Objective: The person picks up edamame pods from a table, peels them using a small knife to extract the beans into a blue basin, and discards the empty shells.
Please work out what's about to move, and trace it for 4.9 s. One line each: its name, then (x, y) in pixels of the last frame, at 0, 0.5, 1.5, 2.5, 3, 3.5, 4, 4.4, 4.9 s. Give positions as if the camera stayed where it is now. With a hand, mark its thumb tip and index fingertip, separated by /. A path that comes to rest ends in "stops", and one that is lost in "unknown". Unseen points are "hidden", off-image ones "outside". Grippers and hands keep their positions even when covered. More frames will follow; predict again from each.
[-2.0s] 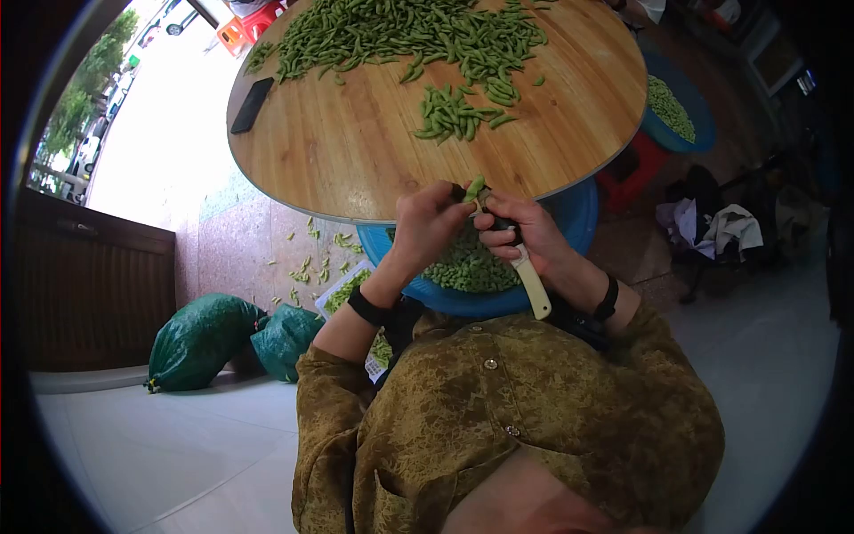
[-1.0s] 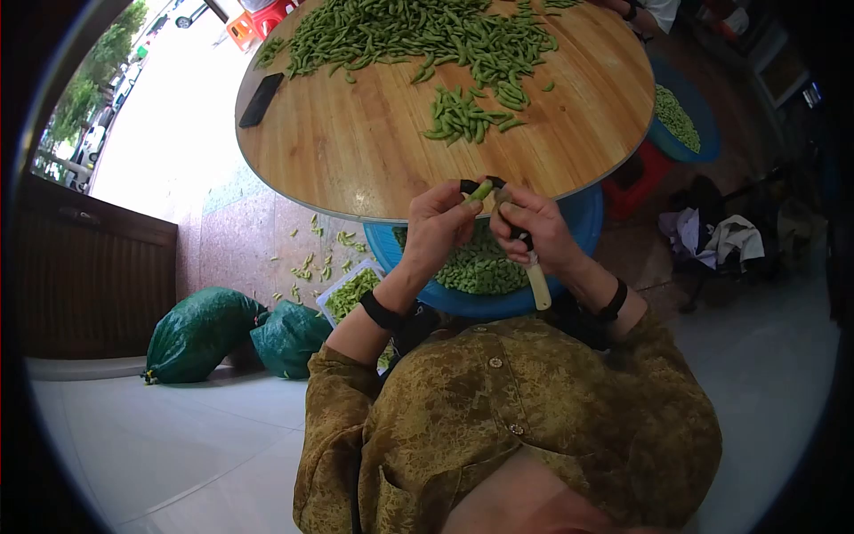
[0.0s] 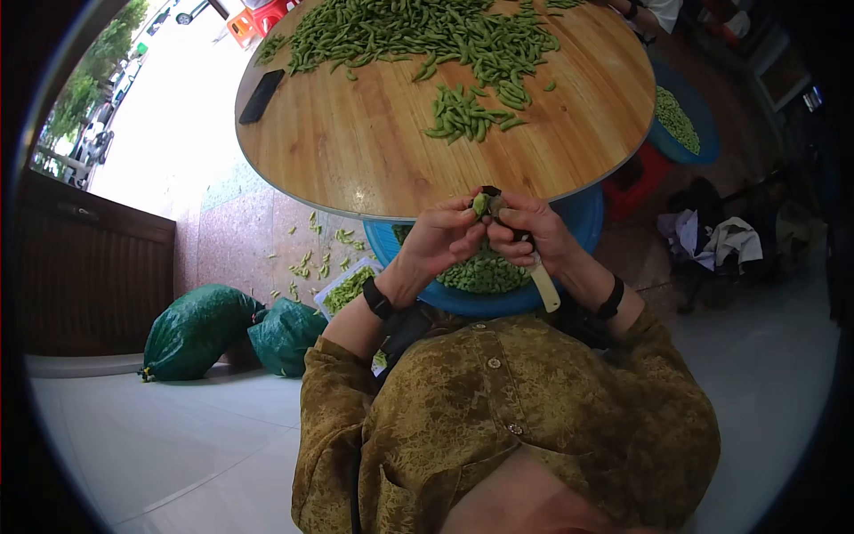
small knife with cream handle: (530, 256) (525, 259) (501, 201) (498, 211) (490, 228) (506, 211) (560, 252) (546, 258) (545, 243)
green edamame pod: (480, 204) (478, 199) (488, 218) (486, 225) (487, 234) (492, 232) hidden hidden hidden
left hand: (466, 205)/(481, 206) (476, 205)/(467, 195) (485, 217)/(492, 224) (479, 233)/(484, 226) (486, 227)/(486, 225) (493, 240)/(490, 225) (376, 280)/(381, 268) (486, 146)/(481, 140) (472, 163)/(469, 159)
right hand: (505, 208)/(490, 212) (502, 202)/(489, 202) (498, 211)/(504, 194) (496, 229)/(500, 206) (494, 244)/(497, 225) (503, 230)/(507, 217) (527, 217)/(525, 214) (514, 217)/(513, 221) (527, 192)/(510, 191)

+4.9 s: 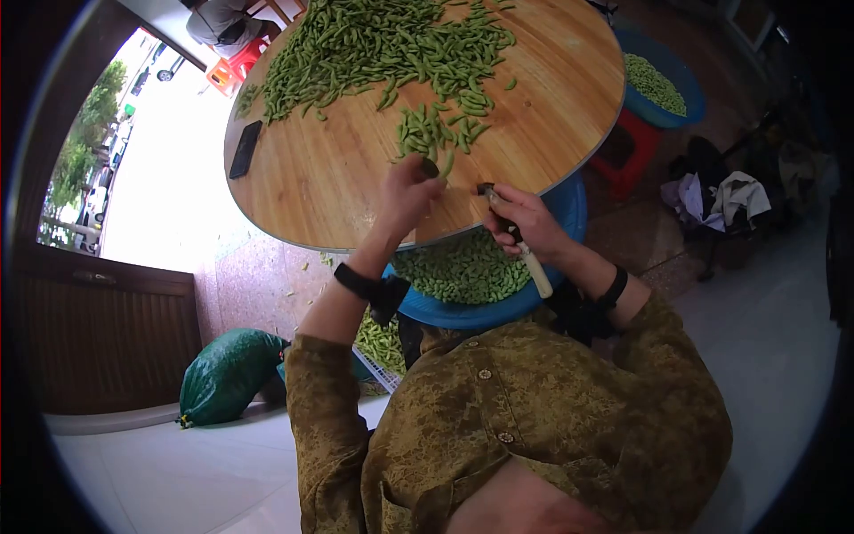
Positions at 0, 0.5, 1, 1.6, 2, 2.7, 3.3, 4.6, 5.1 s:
small knife with cream handle: (522, 248) (511, 257) (511, 260) (509, 262) (508, 258) (471, 208) (481, 216) (494, 255) (496, 255)
green edamame pod: (447, 166) (459, 199) (460, 202) (456, 199) (456, 204) (466, 237) (473, 241) hidden hidden
left hand: (438, 182)/(436, 179) (450, 214)/(450, 204) (443, 212)/(446, 203) (448, 213)/(440, 212) (445, 210)/(453, 211) (460, 243)/(460, 233) (469, 255)/(464, 240) (430, 199)/(428, 195) (437, 210)/(438, 207)
right hand: (493, 201)/(478, 204) (483, 207)/(455, 201) (482, 208)/(456, 202) (477, 206)/(455, 208) (470, 214)/(465, 214) (473, 225)/(479, 209) (483, 232)/(491, 216) (462, 213)/(448, 212) (462, 219)/(442, 209)

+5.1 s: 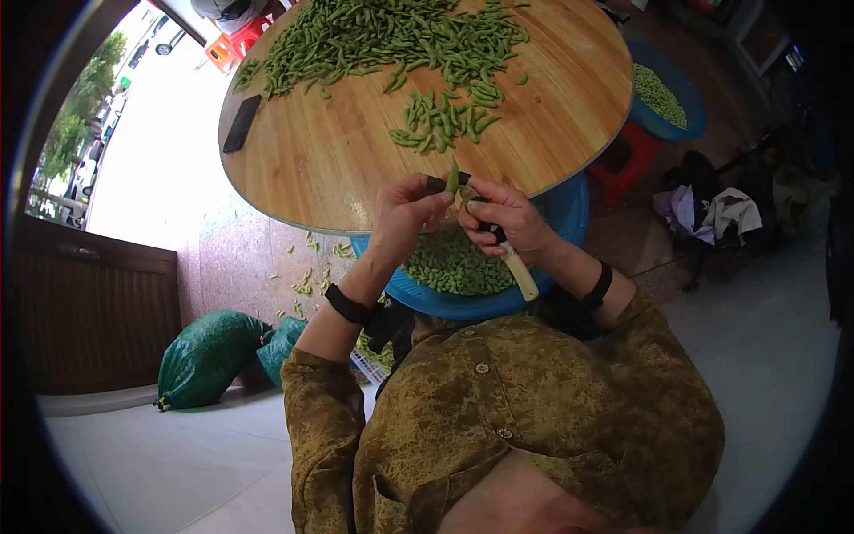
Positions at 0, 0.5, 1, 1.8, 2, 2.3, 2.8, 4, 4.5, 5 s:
small knife with cream handle: (504, 246) (512, 249) (516, 253) (509, 247) (510, 238) (512, 241) (522, 242) (499, 269) (506, 251) (505, 247)
green edamame pod: (452, 180) (452, 192) (460, 194) (455, 197) (470, 214) (471, 215) (486, 226) hidden hidden hidden
green edamame pod: hidden hidden hidden hidden hidden hidden hidden hidden (403, 149) (457, 186)
left hand: (446, 195)/(446, 192) (438, 199)/(444, 196) (453, 208)/(440, 204) (444, 198)/(454, 211) (464, 215)/(470, 223) (475, 217)/(466, 201) (475, 228)/(471, 220) (371, 196)/(374, 187) (398, 152)/(391, 145) (451, 197)/(448, 195)
right hand: (473, 206)/(453, 194) (476, 211)/(452, 200) (479, 204)/(456, 195) (473, 201)/(469, 207) (476, 194)/(482, 201) (476, 201)/(481, 206) (486, 201)/(492, 210) (459, 237)/(460, 242) (478, 212)/(461, 204) (479, 203)/(452, 191)

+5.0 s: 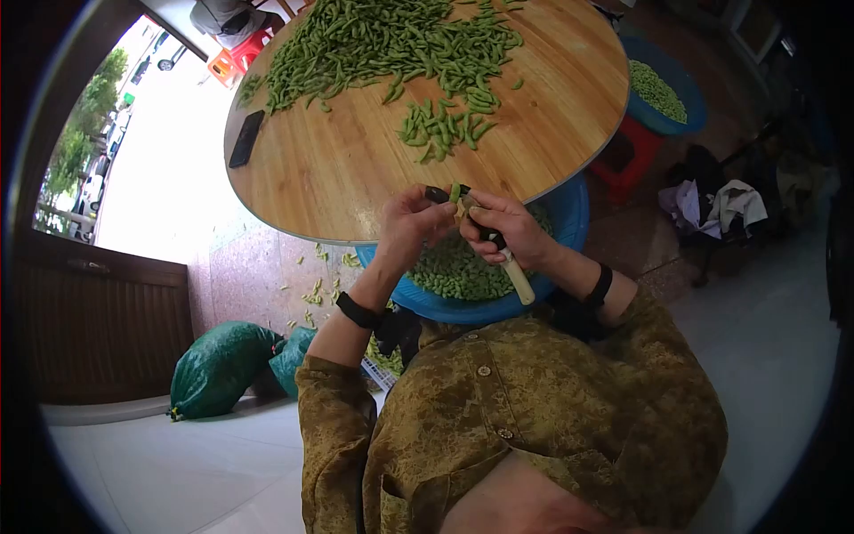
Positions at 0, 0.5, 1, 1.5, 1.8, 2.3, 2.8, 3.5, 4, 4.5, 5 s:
small knife with cream handle: (503, 251) (504, 252) (516, 254) (514, 255) (489, 196) (473, 207) (476, 224) (477, 221) (519, 249) (508, 237) (506, 233)
green edamame pod: (455, 194) (454, 197) (463, 197) (460, 195) (462, 207) (468, 234) (461, 228) (428, 248) hidden hidden hidden
green edamame pod: hidden hidden hidden hidden hidden hidden hidden hidden hidden (421, 157) (471, 199)
left hand: (449, 204)/(446, 202) (450, 210)/(447, 202) (454, 210)/(455, 202) (449, 199)/(451, 208) (454, 213)/(460, 218) (469, 233)/(471, 233) (451, 234)/(444, 227) (419, 254)/(413, 249) (422, 150)/(411, 149) (426, 159)/(418, 154) (466, 207)/(460, 206)
right hand: (476, 209)/(450, 198) (476, 210)/(448, 197) (485, 200)/(460, 199) (486, 203)/(471, 208) (473, 217)/(483, 198) (480, 226)/(480, 208) (476, 239)/(482, 220) (478, 244)/(484, 229) (481, 219)/(472, 209) (478, 194)/(467, 190) (477, 195)/(476, 199)

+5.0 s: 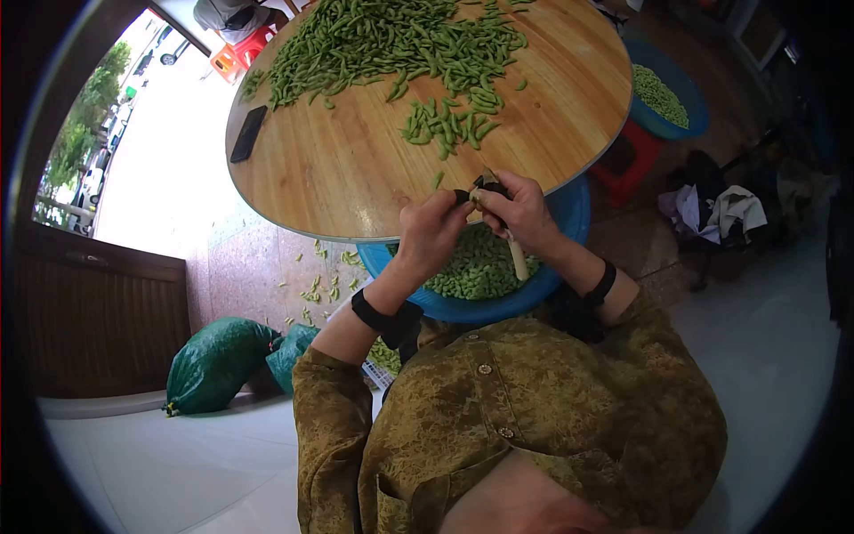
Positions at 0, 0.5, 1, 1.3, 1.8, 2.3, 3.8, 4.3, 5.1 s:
small knife with cream handle: (508, 232) (510, 234) (510, 241) (508, 248) (508, 260) (512, 262) (442, 148) (525, 235) (513, 249)
green edamame pod: (474, 198) (471, 208) (471, 208) (475, 210) (466, 213) (463, 213) hidden hidden hidden
small green edamame pod: (438, 180) (438, 180) (438, 180) (438, 180) (438, 180) (438, 180) (431, 174) (454, 188) (462, 199)
left hand: (469, 206)/(462, 205) (462, 205)/(471, 212) (469, 214)/(468, 209) (469, 221)/(468, 210) (457, 219)/(460, 220) (457, 217)/(460, 208) (433, 179)/(429, 175) (450, 186)/(449, 195) (454, 196)/(459, 196)
right hand: (480, 194)/(479, 198) (481, 205)/(481, 205) (479, 208)/(478, 212) (481, 205)/(479, 213) (478, 224)/(456, 212) (482, 228)/(456, 209) (451, 161)/(454, 147) (483, 208)/(480, 210) (481, 217)/(462, 208)

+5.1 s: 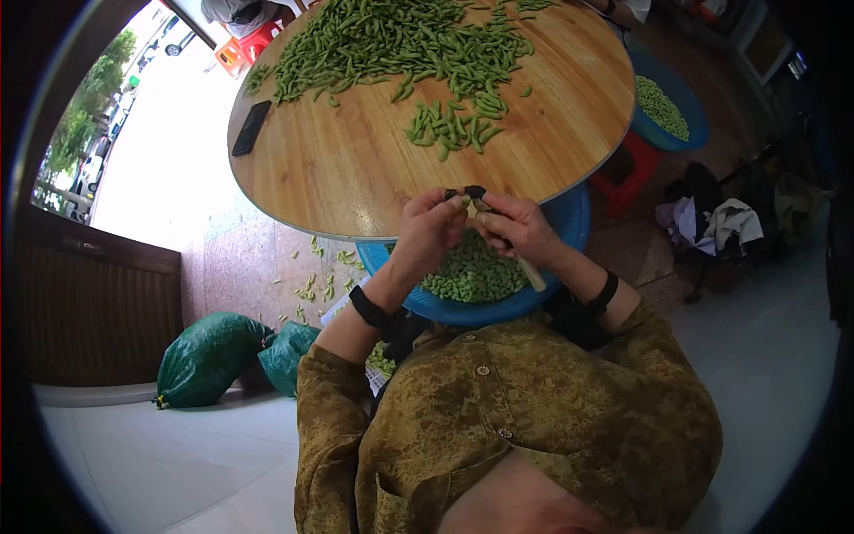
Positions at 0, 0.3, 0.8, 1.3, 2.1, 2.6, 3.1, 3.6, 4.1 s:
small knife with cream handle: (514, 252) (520, 250) (526, 242) (521, 243) (506, 251) (511, 250) (521, 257) (518, 262) (495, 221)
small green edamame pod: (466, 202) (478, 214) hidden hidden hidden hidden hidden hidden hidden
green edamame pod: hidden hidden hidden hidden (466, 190) (467, 194) (469, 203) (477, 206) hidden
left hand: (457, 198)/(462, 199) (468, 211)/(469, 214) (379, 261)/(377, 257) (447, 146)/(448, 137) (462, 199)/(459, 191) (458, 199)/(462, 196) (466, 213)/(456, 211) (470, 199)/(477, 209) (474, 201)/(480, 210)
right hand: (483, 220)/(465, 210) (484, 225)/(476, 218) (491, 210)/(486, 210) (501, 200)/(489, 200) (487, 205)/(467, 200) (490, 203)/(469, 197) (495, 207)/(468, 201) (491, 221)/(479, 221) (490, 232)/(489, 224)

